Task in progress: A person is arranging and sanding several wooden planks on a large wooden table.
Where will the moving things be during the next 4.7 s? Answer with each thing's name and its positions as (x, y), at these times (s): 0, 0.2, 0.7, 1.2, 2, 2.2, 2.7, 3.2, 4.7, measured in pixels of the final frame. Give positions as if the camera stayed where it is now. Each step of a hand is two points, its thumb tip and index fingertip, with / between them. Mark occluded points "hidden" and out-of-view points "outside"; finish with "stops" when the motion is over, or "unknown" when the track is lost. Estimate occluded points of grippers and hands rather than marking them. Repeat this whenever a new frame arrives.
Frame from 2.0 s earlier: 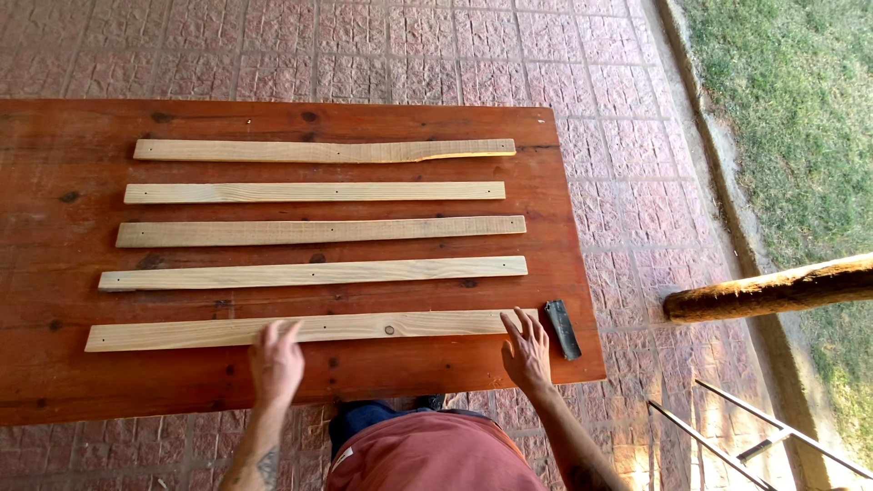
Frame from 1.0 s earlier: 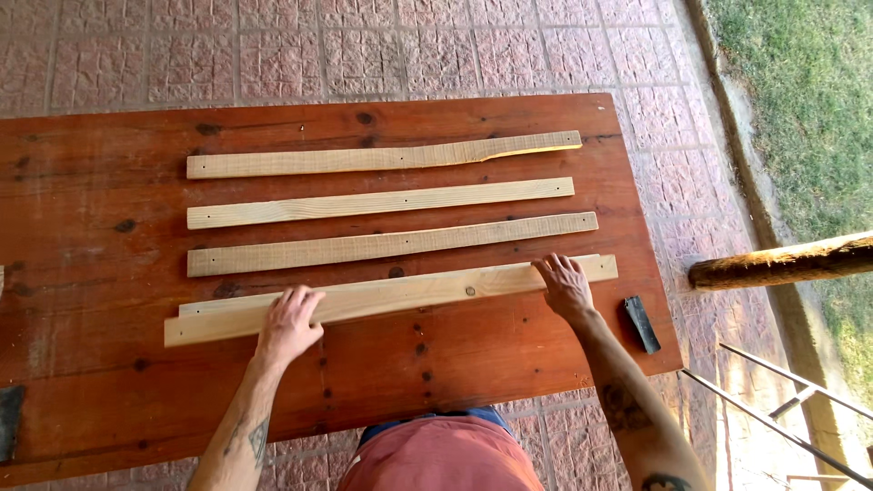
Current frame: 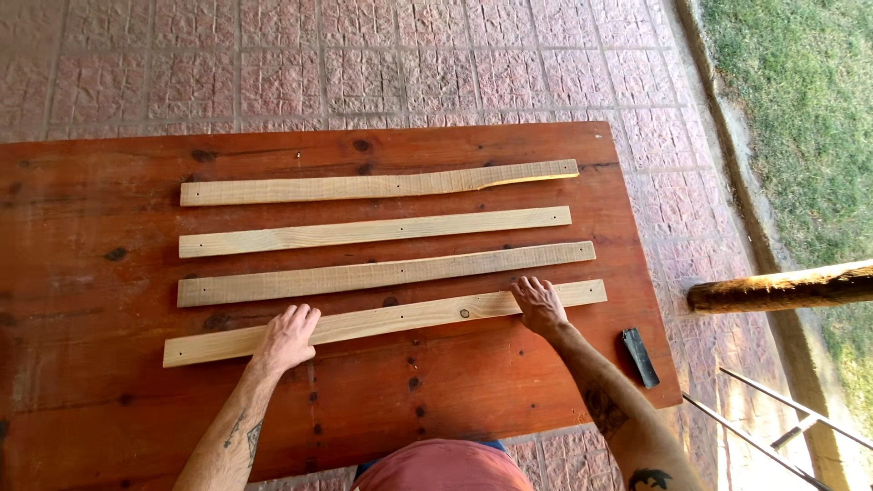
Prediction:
pale wooden plank with a dark knot: (398, 316) (401, 291) (404, 272) (403, 272) (377, 225) (375, 225) (375, 226) (388, 174) (383, 256)
left hand: (305, 346)/(314, 318) (305, 324)/(317, 294) (312, 303)/(322, 276) (314, 301)/(322, 274) (286, 251)/(291, 226) (287, 253)/(292, 226) (290, 252)/(296, 225) (302, 199)/(307, 173) (291, 286)/(302, 244)
right hand: (529, 314)/(514, 289) (533, 287)/(522, 264) (529, 277)/(516, 251) (524, 273)/(508, 255) (488, 236)/(484, 213) (491, 237)/(482, 214) (492, 236)/(478, 216) (500, 187)/(493, 164) (500, 256)/(479, 219)

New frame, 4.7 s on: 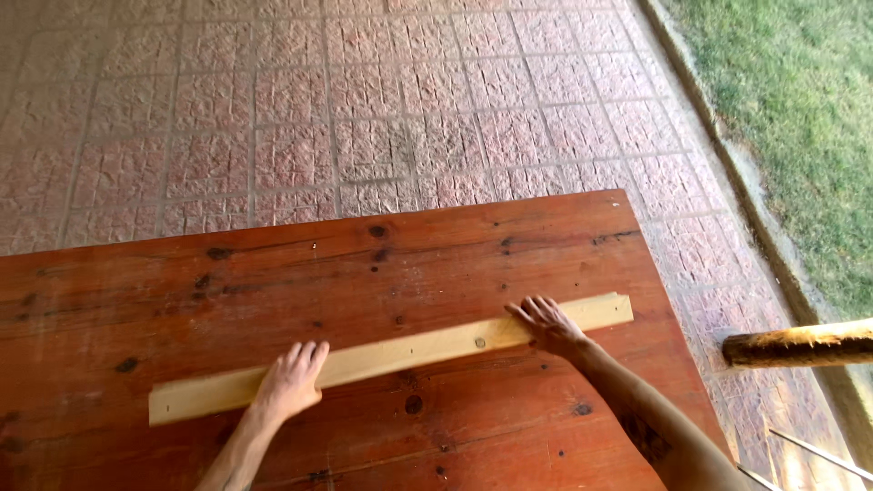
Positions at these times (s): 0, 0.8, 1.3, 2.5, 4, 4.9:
pale wooden plank with a dark knot: (409, 352) outside outside (98, 437) (52, 432) (52, 432)
left hand: (312, 387)/(323, 341) outside outside outside unknown
right hand: (531, 340)/(507, 304) (549, 478)/(509, 452) (403, 388)/(364, 402) (96, 299)/(59, 319) outside outside

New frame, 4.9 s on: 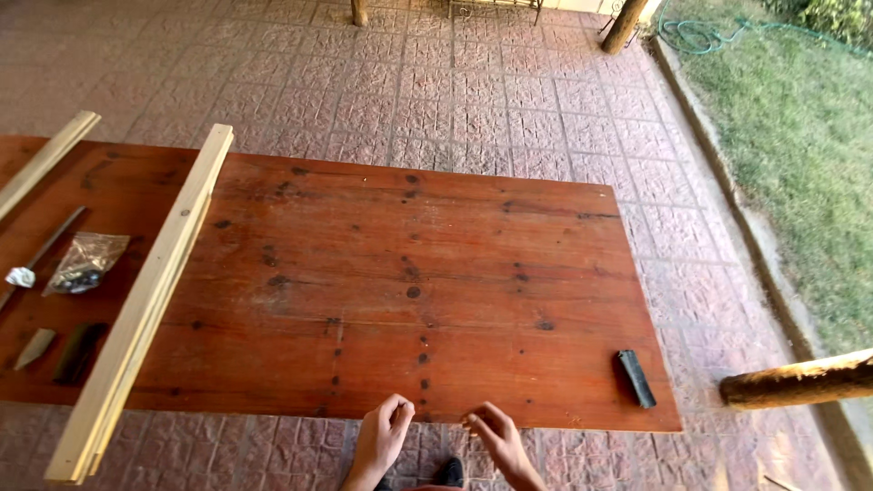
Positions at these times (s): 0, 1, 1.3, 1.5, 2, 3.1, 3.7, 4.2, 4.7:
left hand: (409, 407)/(406, 421) (371, 367)/(386, 368) (337, 295)/(371, 282) (324, 290)/(363, 268) (349, 281)/(371, 263) (392, 398)/(389, 400) (372, 460)/(357, 475) (285, 439)/(281, 465) (108, 348)/(109, 365)
right hand: (469, 417)/(464, 422) (484, 385)/(473, 383) (526, 311)/(499, 293) (535, 300)/(502, 276) (509, 292)/(482, 277) (456, 394)/(458, 398) (476, 464)/(495, 480) (383, 393)/(405, 399) (185, 289)/(200, 285)

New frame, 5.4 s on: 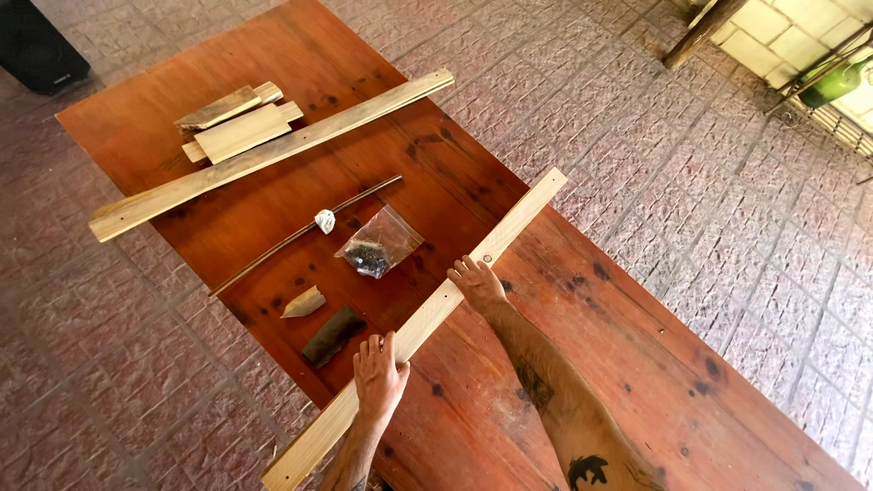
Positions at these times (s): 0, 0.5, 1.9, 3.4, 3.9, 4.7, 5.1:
pale wooden plank with a dark knot: (430, 315) (490, 362) (694, 472) (683, 421) stops
pale grained wooden plank: hidden (457, 296) (457, 296) (457, 296) (457, 296) (432, 320) (430, 321)
left hand: (403, 363)/(389, 334) (433, 427)/(432, 389) (644, 446)/(664, 427) outside/(646, 485) outside (413, 368)/(400, 341) (415, 357)/(400, 332)
right hand: (475, 289)/(452, 272) (526, 346)/(509, 327) outside outside outside (500, 299)/(492, 287) (496, 268)/(477, 251)

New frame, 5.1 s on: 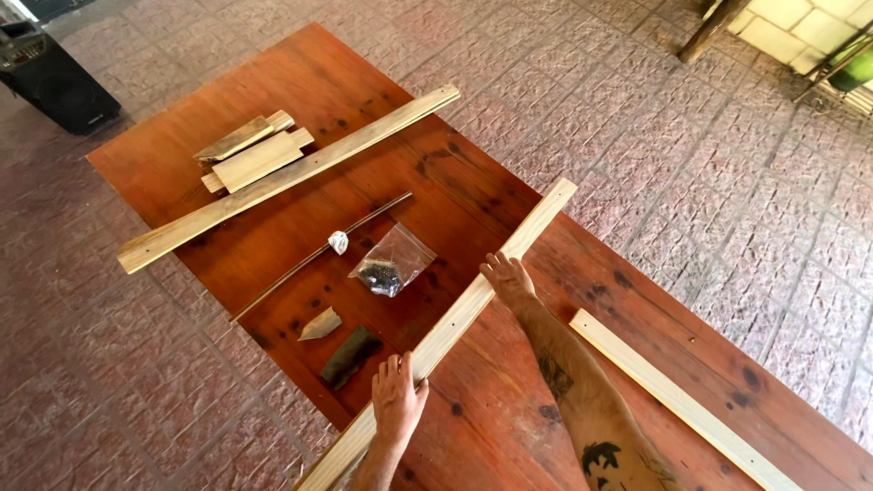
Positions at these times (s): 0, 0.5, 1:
pale grained wooden plank: (439, 340) (466, 350) outside
left hand: (423, 380)/(407, 354) (423, 395)/(416, 370) outside
right hand: (504, 284)/(484, 267) (525, 296)/(506, 280) outside

